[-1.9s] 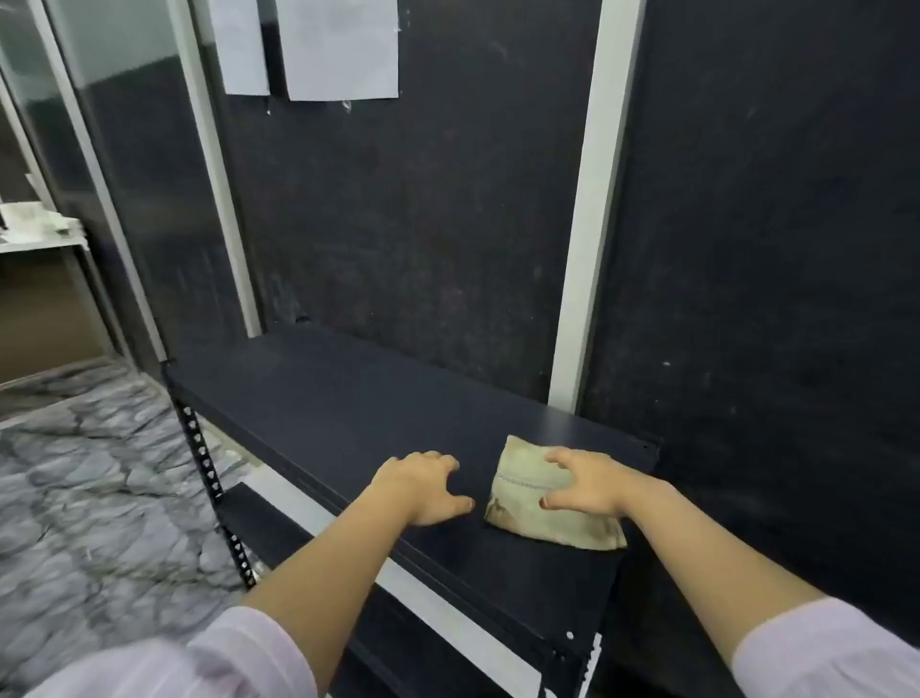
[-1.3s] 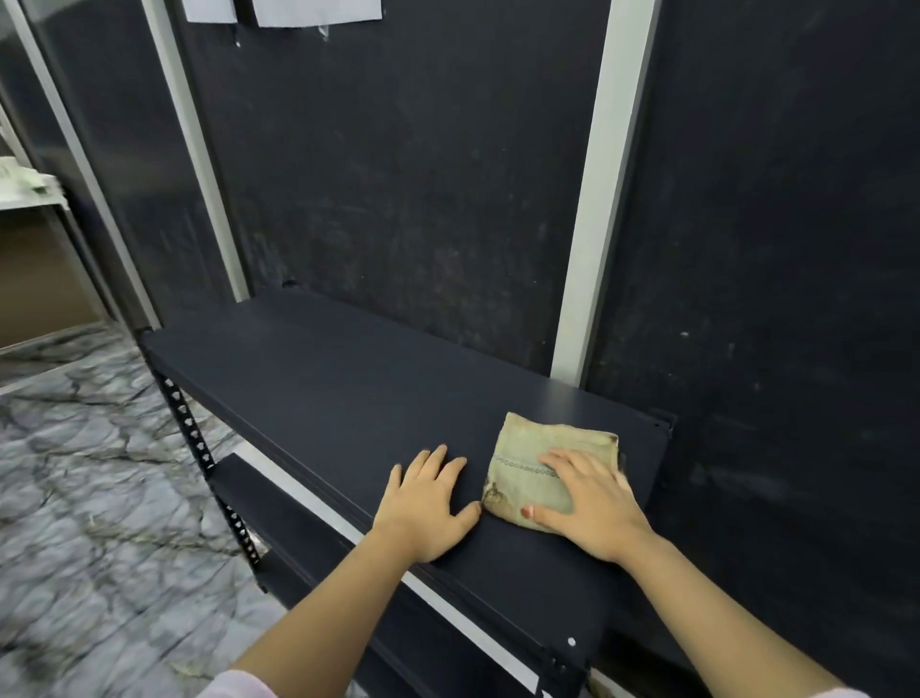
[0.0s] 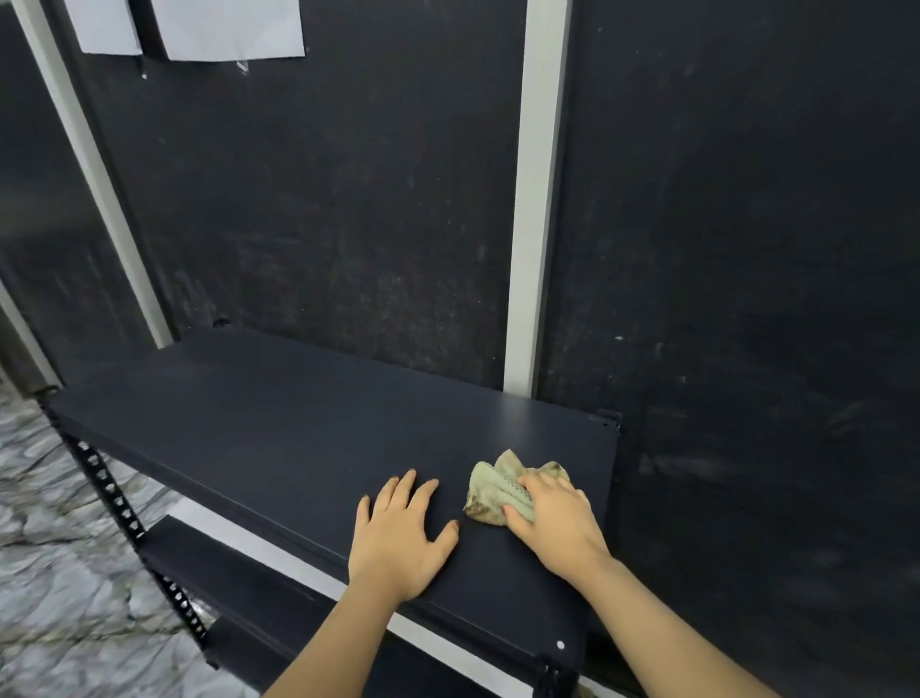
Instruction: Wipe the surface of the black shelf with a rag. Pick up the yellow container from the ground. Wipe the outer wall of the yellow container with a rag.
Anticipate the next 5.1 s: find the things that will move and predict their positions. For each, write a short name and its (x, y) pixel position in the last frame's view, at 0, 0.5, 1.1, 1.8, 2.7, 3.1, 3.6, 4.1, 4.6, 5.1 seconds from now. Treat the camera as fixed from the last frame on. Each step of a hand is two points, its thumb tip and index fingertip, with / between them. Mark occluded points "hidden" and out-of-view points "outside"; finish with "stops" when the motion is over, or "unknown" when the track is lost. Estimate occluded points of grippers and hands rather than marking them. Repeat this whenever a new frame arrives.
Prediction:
pale green rag: (510, 488) (568, 494) (766, 596) outside outside outside outside outside outside outside
left hand: (454, 515)/(435, 471) (458, 513)/(440, 472) (682, 578)/(666, 519) outside/(758, 655) outside outside outside outside outside outside
right hand: (504, 499)/(514, 481) (579, 500)/(582, 488) (781, 603)/(786, 596) outside outside outside outside outside outside outside

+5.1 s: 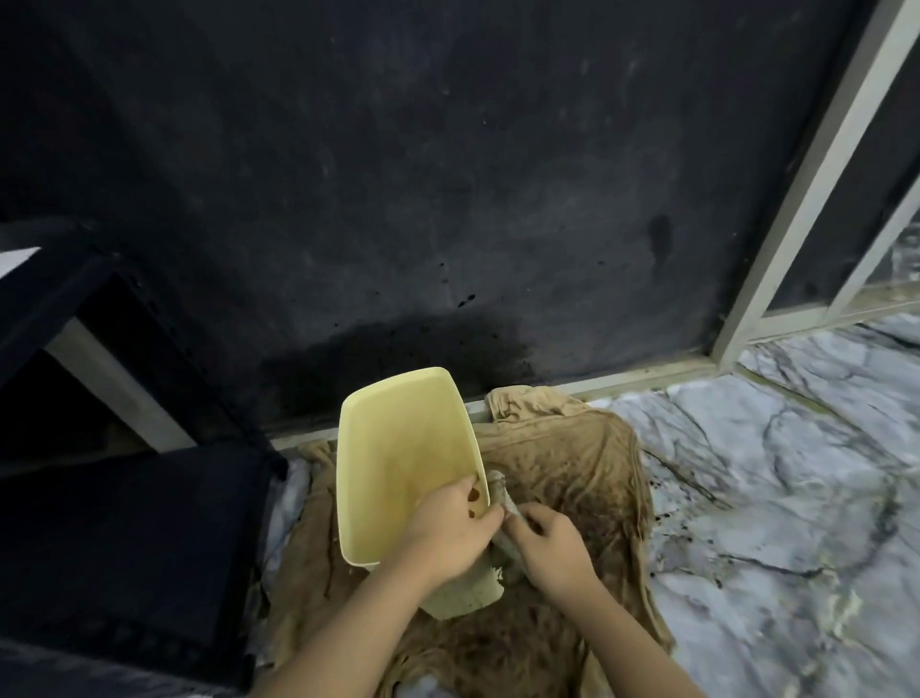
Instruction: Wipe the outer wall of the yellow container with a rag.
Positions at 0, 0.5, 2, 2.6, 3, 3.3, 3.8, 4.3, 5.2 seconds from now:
pale green rag: (503, 515) (462, 505) (436, 516) (459, 519) (472, 539) (457, 513) (468, 504) (529, 562) (501, 518)
yellow plastic container: (417, 486) (387, 494) (365, 501) (361, 507) (357, 512) (375, 509) (381, 529) (384, 534) (389, 525)
left hand: (501, 499)/(478, 465) (447, 487)/(441, 458) (382, 502)/(401, 486) (363, 522)/(380, 506) (364, 470)/(374, 451) (379, 481)/(396, 457) (375, 502)/(393, 480) (372, 504)/(395, 482) (379, 504)/(391, 467)
right hand: (502, 510)/(500, 536) (464, 501)/(456, 493) (432, 526)/(438, 510) (462, 527)/(474, 517) (467, 552)/(480, 541) (453, 528)/(466, 507) (470, 508)/(479, 496) (526, 573)/(541, 568) (505, 522)/(513, 516)

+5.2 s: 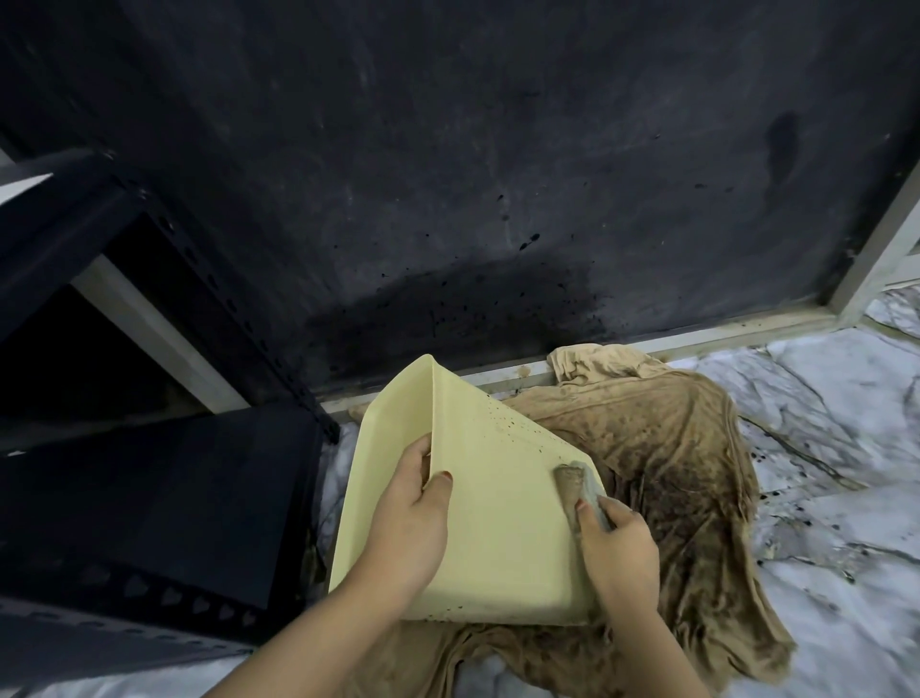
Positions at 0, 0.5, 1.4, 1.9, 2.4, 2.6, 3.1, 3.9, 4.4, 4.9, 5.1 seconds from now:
pale green rag: (578, 495) (561, 520) (593, 504) (508, 476) (577, 463) (598, 491) (599, 524) (601, 445) (593, 493) (576, 424) (620, 450)
yellow plastic container: (460, 498) (463, 509) (453, 504) (451, 502) (451, 506) (456, 503) (474, 526) (473, 526) (478, 522) (481, 525) (488, 528)
left hand: (441, 472)/(455, 431) (439, 442)/(463, 422) (442, 451)/(465, 422) (442, 450)/(468, 426) (449, 457)/(475, 434) (451, 454)/(474, 429) (479, 422)/(489, 394) (464, 439)/(477, 407) (468, 435)/(472, 400) (494, 447)/(503, 411) (502, 454)/(514, 420)
right hand: (584, 500)/(590, 494) (555, 535)/(569, 520) (593, 510)/(606, 506) (505, 495)/(520, 470) (577, 471)/(591, 463) (599, 497)/(613, 492) (586, 541)/(604, 530) (604, 449)/(618, 441) (588, 504)/(603, 492) (577, 436)/(589, 422) (625, 454)/(634, 448)

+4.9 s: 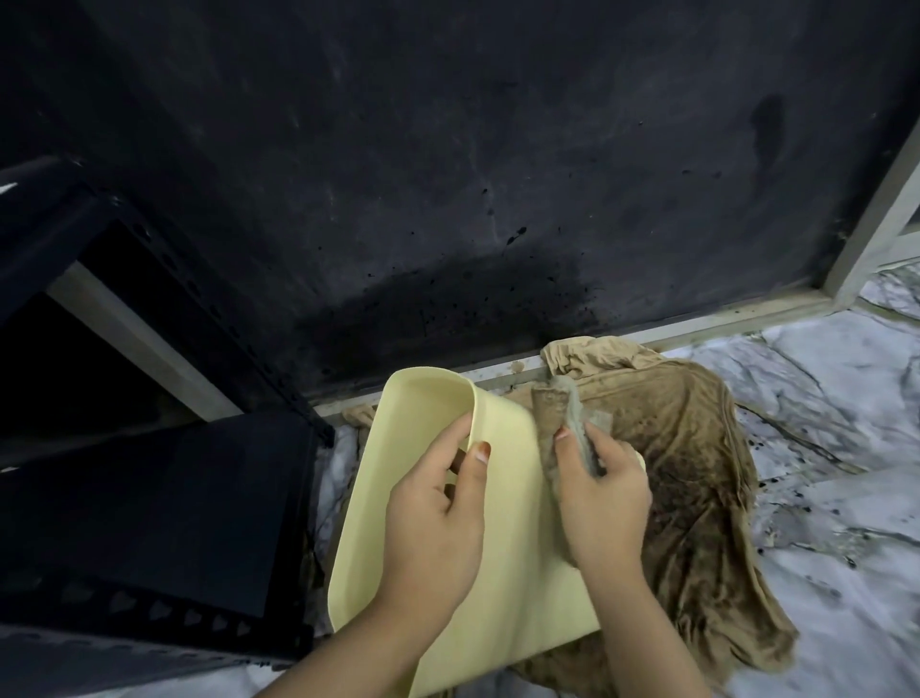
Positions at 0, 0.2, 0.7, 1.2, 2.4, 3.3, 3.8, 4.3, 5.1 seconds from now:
pale green rag: (566, 419) (613, 443) (653, 473) (629, 468) (620, 472) (578, 446) (624, 473) (560, 465) (576, 439)
yellow plastic container: (469, 527) (476, 529) (483, 532) (458, 489) (463, 470) (451, 473) (464, 474) (462, 477) (442, 480)
left hand: (481, 446)/(488, 409) (489, 453)/(501, 417) (504, 449)/(514, 414) (469, 412)/(475, 438) (484, 435)/(509, 428) (456, 442)/(478, 440) (460, 449)/(472, 392) (419, 397)/(459, 379) (416, 418)/(451, 407)
right hand: (567, 431)/(580, 416) (618, 447)/(628, 441) (657, 478)/(667, 474) (627, 478)/(638, 470) (630, 475)/(626, 473) (587, 451)/(597, 440) (633, 478)/(641, 471) (557, 481)/(571, 463) (581, 443)/(592, 435)

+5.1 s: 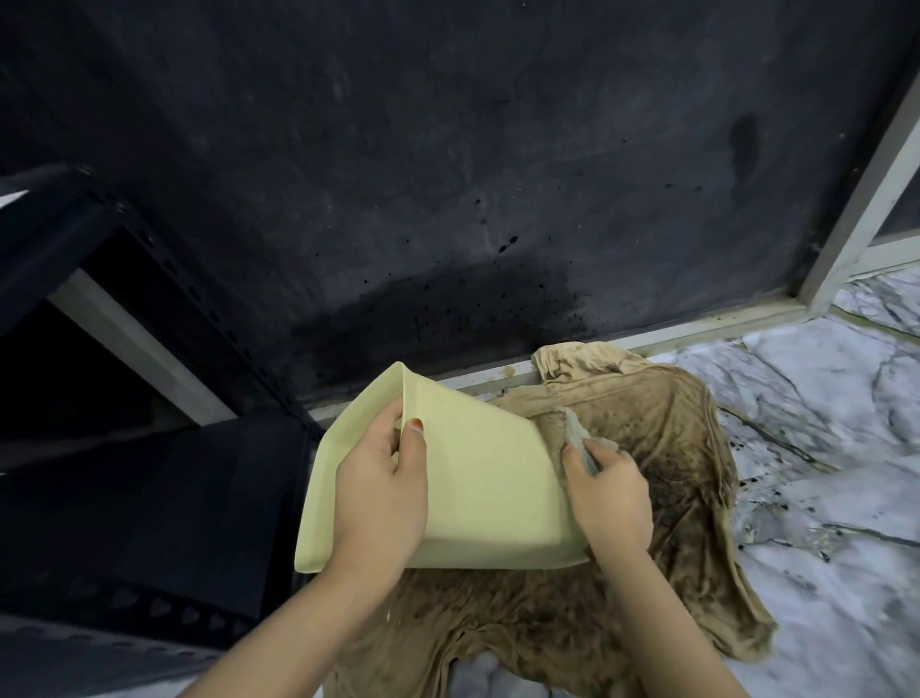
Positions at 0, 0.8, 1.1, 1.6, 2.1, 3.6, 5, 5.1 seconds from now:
pale green rag: (565, 439) (481, 401) (508, 389) (604, 457) (626, 511) (590, 474) (592, 504) (568, 492)
yellow plastic container: (438, 475) (459, 475) (464, 474) (464, 470) (471, 505) (459, 490) (460, 493) (465, 481)
left hand: (414, 416)/(447, 405) (437, 418)/(470, 406) (448, 421)/(476, 401) (451, 405)/(459, 376) (475, 375)/(483, 397) (447, 414)/(450, 394) (451, 448)/(477, 446) (463, 459)/(486, 435)
right hand: (570, 443)/(580, 436) (482, 415)/(492, 396) (519, 390)/(521, 388) (610, 458)/(615, 456) (627, 526)/(640, 514) (596, 477)/(601, 472) (598, 509)/(608, 498) (571, 502)/(582, 490)

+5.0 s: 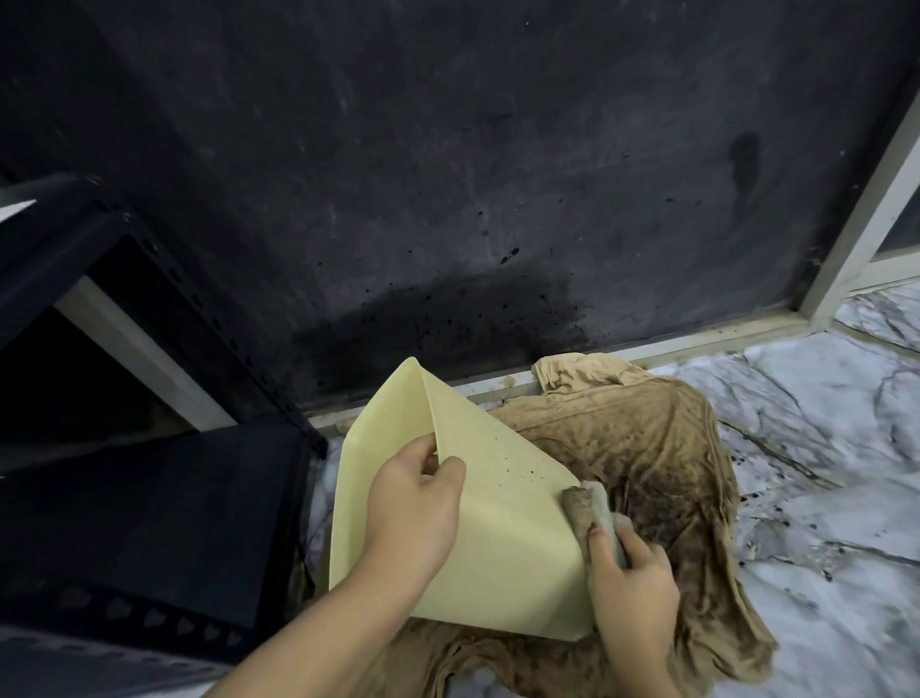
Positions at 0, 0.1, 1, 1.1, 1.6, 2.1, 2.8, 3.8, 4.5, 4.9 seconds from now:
pale green rag: (591, 518) (567, 506) (595, 538) (566, 511) (550, 487) (595, 545) (526, 468) (517, 466) (629, 529) (595, 517)
yellow plastic container: (457, 507) (462, 495) (464, 490) (465, 486) (464, 487) (465, 493) (473, 488) (471, 486) (499, 501) (479, 518)
left hand: (449, 461)/(475, 460) (461, 473)/(485, 448) (461, 480)/(484, 449) (464, 480)/(493, 451) (469, 486)/(486, 447) (459, 483)/(475, 420) (468, 475)/(490, 463) (468, 472)/(489, 466) (504, 502)/(525, 461) (489, 450)/(501, 438)
right hand: (597, 524)/(607, 513) (569, 516)/(581, 505) (596, 537)/(604, 535) (565, 520)/(573, 511) (554, 498)/(559, 485) (596, 550)/(602, 549) (527, 482)/(535, 460) (514, 481)/(528, 461) (634, 538)/(642, 532) (587, 536)/(600, 522)

